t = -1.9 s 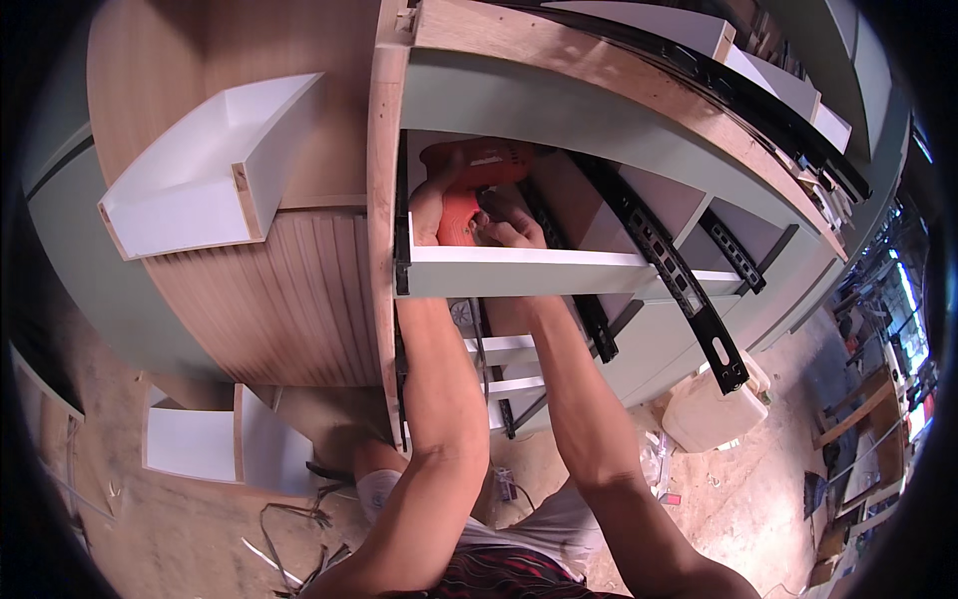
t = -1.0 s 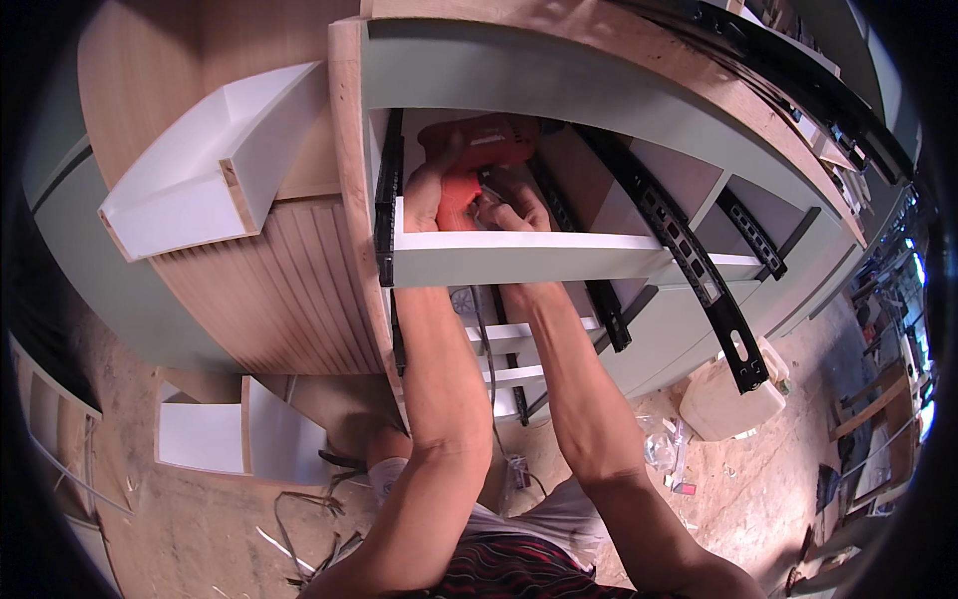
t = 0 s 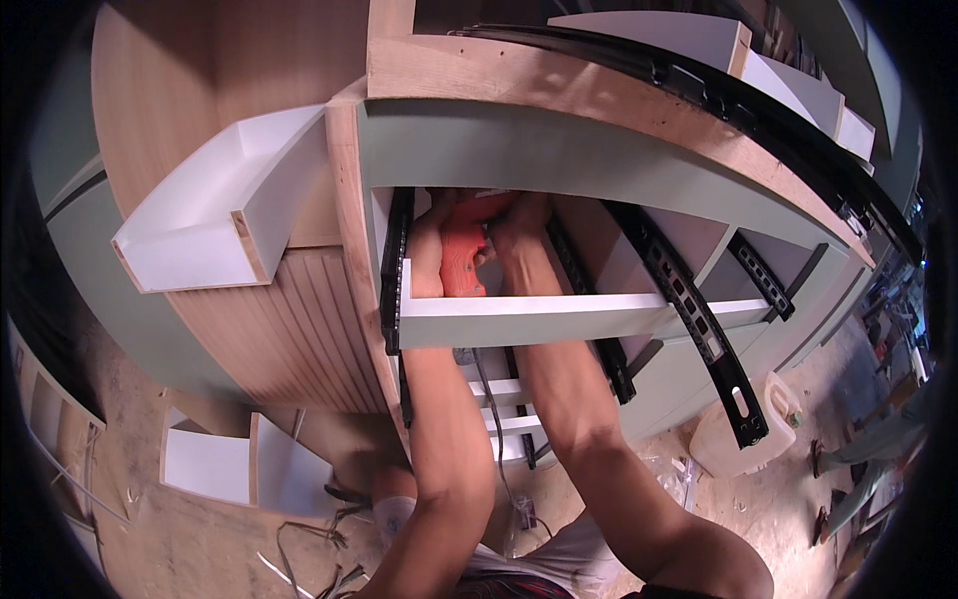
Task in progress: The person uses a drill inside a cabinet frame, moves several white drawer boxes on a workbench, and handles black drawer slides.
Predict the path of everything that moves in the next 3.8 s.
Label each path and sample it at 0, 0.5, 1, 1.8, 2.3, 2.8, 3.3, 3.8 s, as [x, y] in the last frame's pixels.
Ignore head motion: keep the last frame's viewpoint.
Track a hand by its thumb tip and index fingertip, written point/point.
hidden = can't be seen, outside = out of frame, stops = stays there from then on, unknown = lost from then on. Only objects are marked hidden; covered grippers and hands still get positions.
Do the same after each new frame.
orange corded drill: [469, 219] [458, 214] [446, 207] [459, 202] stops
left hand: [460, 189]/[456, 179] [484, 231]/[441, 190] [465, 223]/[447, 186] [462, 218]/[444, 193] [479, 217]/[441, 182] [472, 209]/[447, 180] [463, 220]/[448, 187] [468, 221]/[446, 188]
right hand: [539, 164]/[515, 157] [534, 159]/[518, 155] [521, 154]/[508, 151] stops

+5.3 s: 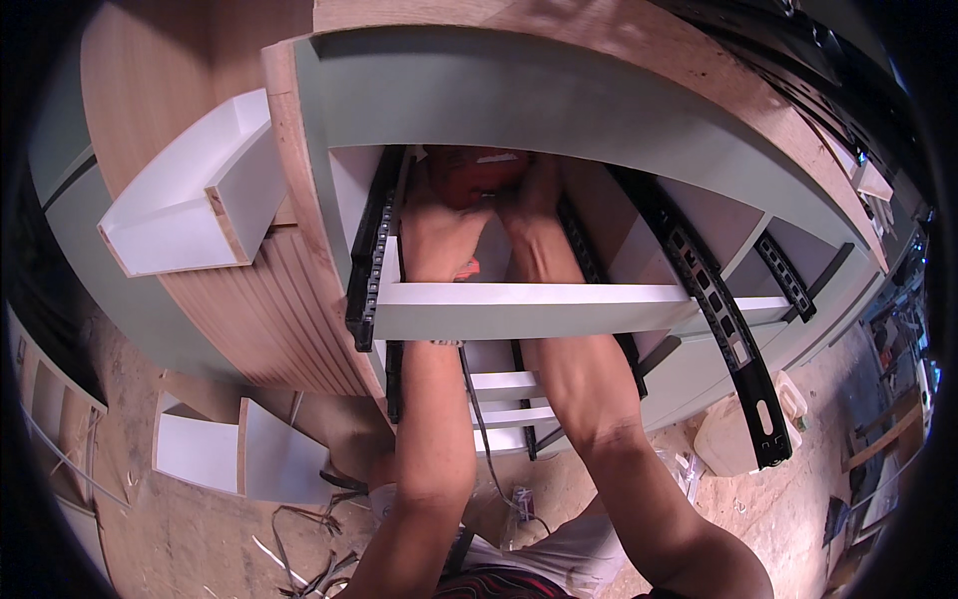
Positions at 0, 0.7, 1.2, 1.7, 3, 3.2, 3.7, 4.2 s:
left hand: [489, 204]/[460, 158] [474, 188]/[450, 155] [480, 183]/[452, 153] [482, 180]/[480, 155] [464, 195]/[469, 153] [459, 181]/[462, 147] [464, 170]/[474, 147] [470, 178]/[464, 142]
right hand: [539, 132]/[521, 120] [541, 125]/[523, 114] [543, 128]/[523, 117] [542, 127]/[524, 119] [543, 127]/[522, 111] [532, 138]/[511, 126] [506, 314]/[512, 290] [535, 355]/[534, 329]

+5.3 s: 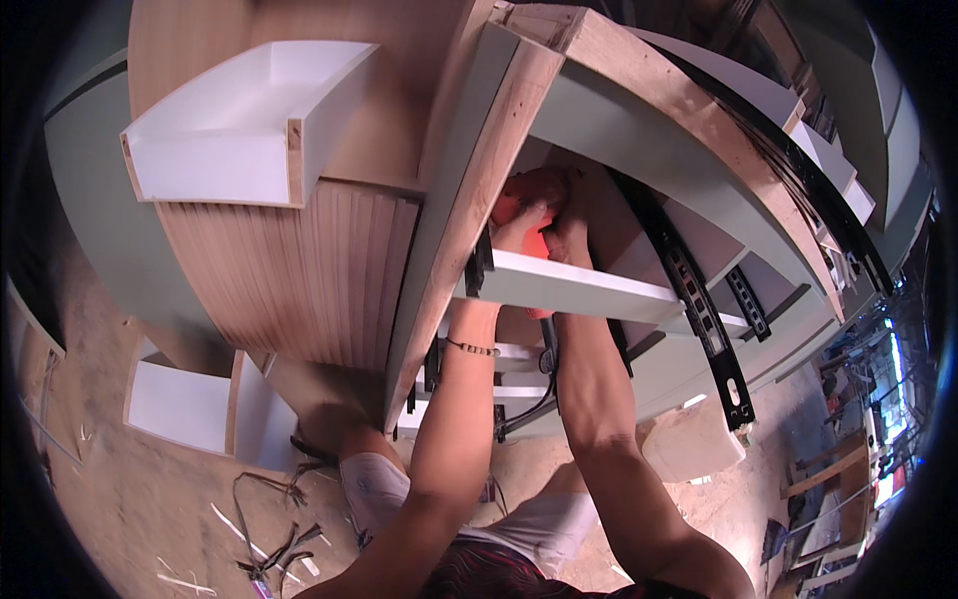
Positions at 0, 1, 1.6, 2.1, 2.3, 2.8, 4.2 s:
orange corded drill: [531, 207] [505, 357] [499, 441] [460, 509] [459, 500] [477, 489] [459, 467]
black telescopic drawer slide: [689, 292] [689, 292] [705, 288] [733, 291] [736, 299] [747, 319] hidden
left hand: [546, 200]/[527, 185] [503, 327]/[517, 300] [502, 475]/[490, 400] [482, 548]/[449, 487] [482, 533]/[454, 481] [490, 523]/[476, 475] [466, 499]/[459, 456]
right hand: [571, 169]/[546, 171] [685, 397]/[712, 383] [756, 390]/[777, 382] [768, 375]/[783, 367] [758, 382]/[782, 371] [758, 395]/[779, 383] [762, 398]/[786, 377]

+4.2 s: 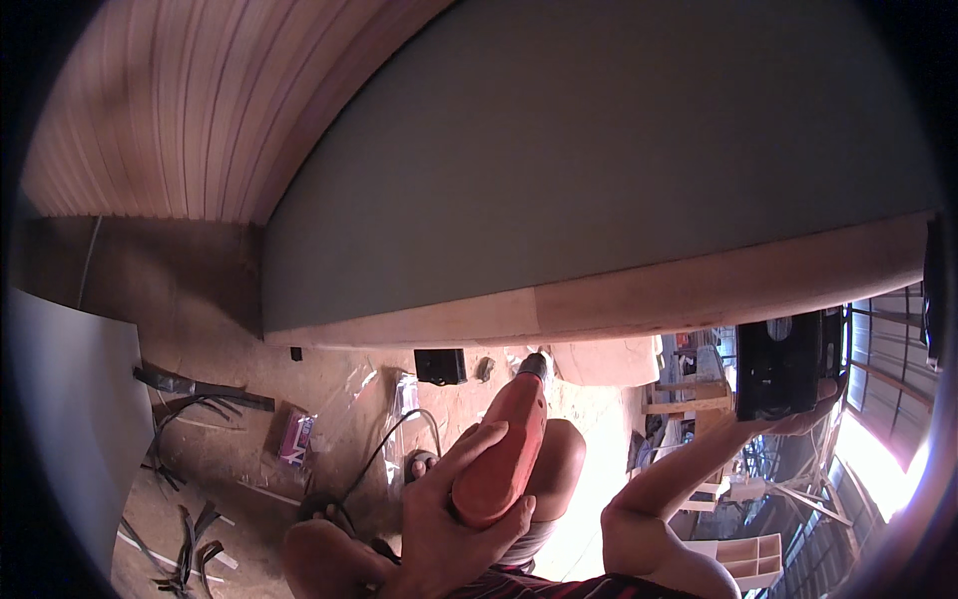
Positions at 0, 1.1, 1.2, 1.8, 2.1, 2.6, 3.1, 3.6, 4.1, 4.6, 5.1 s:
orange corded drill: [503, 446] [551, 486] [559, 489] [527, 459] [552, 496] [572, 509] [587, 484] [599, 462] [593, 451] [580, 450] [570, 453]
left hand: [533, 503]/[500, 426] [551, 506]/[524, 448] [545, 500]/[519, 444] [511, 468]/[477, 415] [524, 465]/[492, 414] [537, 488]/[511, 438] [546, 469]/[523, 421] [571, 460]/[548, 414] [566, 448]/[545, 405] [572, 456]/[550, 409] [579, 462]/[548, 414]
right hand: [836, 388]/[836, 371] [805, 121]/[811, 122] [784, 90]/[791, 93] [761, 11]/[764, 12] [781, 42]/[780, 35] [868, 283]/[867, 233] [684, 389]/[681, 381] [579, 395]/[547, 369] [576, 382]/[556, 387] [570, 384]/[550, 387] [556, 384]/[538, 383]

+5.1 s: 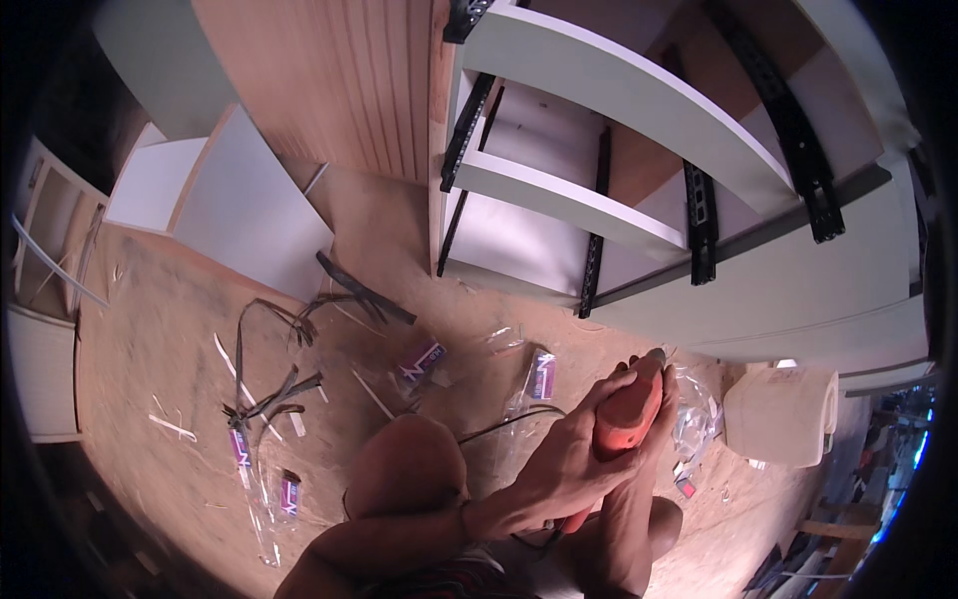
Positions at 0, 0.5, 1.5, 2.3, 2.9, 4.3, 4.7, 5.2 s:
orange corded drill: [626, 415] [779, 469] [638, 471] [639, 510] stops
left hand: [646, 455]/[633, 376] [572, 327]/[539, 266] [414, 16]/[367, 18] [760, 373]/[799, 354] outside/[204, 565] unknown
right hand: [672, 374]/[651, 365] [810, 450]/[806, 429] [638, 446]/[635, 445] [667, 427]/[665, 431] [622, 588]/[630, 564] unknown

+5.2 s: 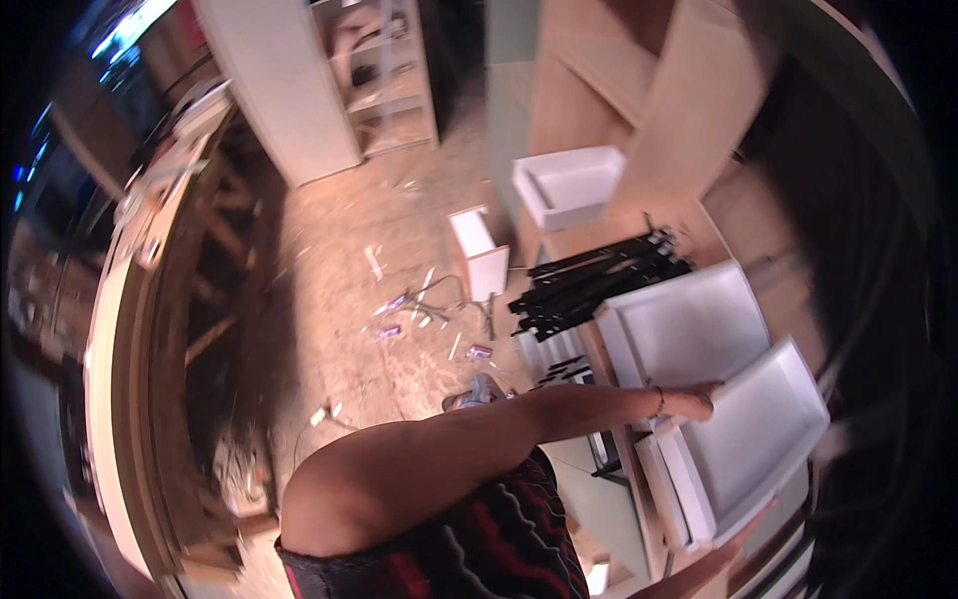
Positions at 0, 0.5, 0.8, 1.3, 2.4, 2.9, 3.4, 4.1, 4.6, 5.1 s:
white drawer box: [744, 442] [746, 442] [741, 479] [741, 546] [735, 547] [738, 524] [730, 521] [736, 541] [733, 535] [752, 524]
white drawer box: [659, 487] [659, 487] [659, 487] [659, 487] [721, 427] [719, 424] [727, 426] [735, 442] [719, 428] [725, 431]
left hand: [701, 407]/[716, 383] [704, 410]/[722, 382] [693, 441]/[730, 412] [688, 509]/[744, 483] [725, 499]/[736, 481] [719, 503]/[726, 486] [712, 510]/[740, 487] [664, 531]/[708, 528] stops
right hand: [750, 474]/[741, 459] [753, 476]/[745, 459] [729, 540]/[728, 512] outside [724, 593]/[741, 578] [731, 568]/[742, 555] [734, 565]/[745, 554] [738, 562]/[744, 552] [735, 561]/[734, 553] [740, 563]/[736, 565]

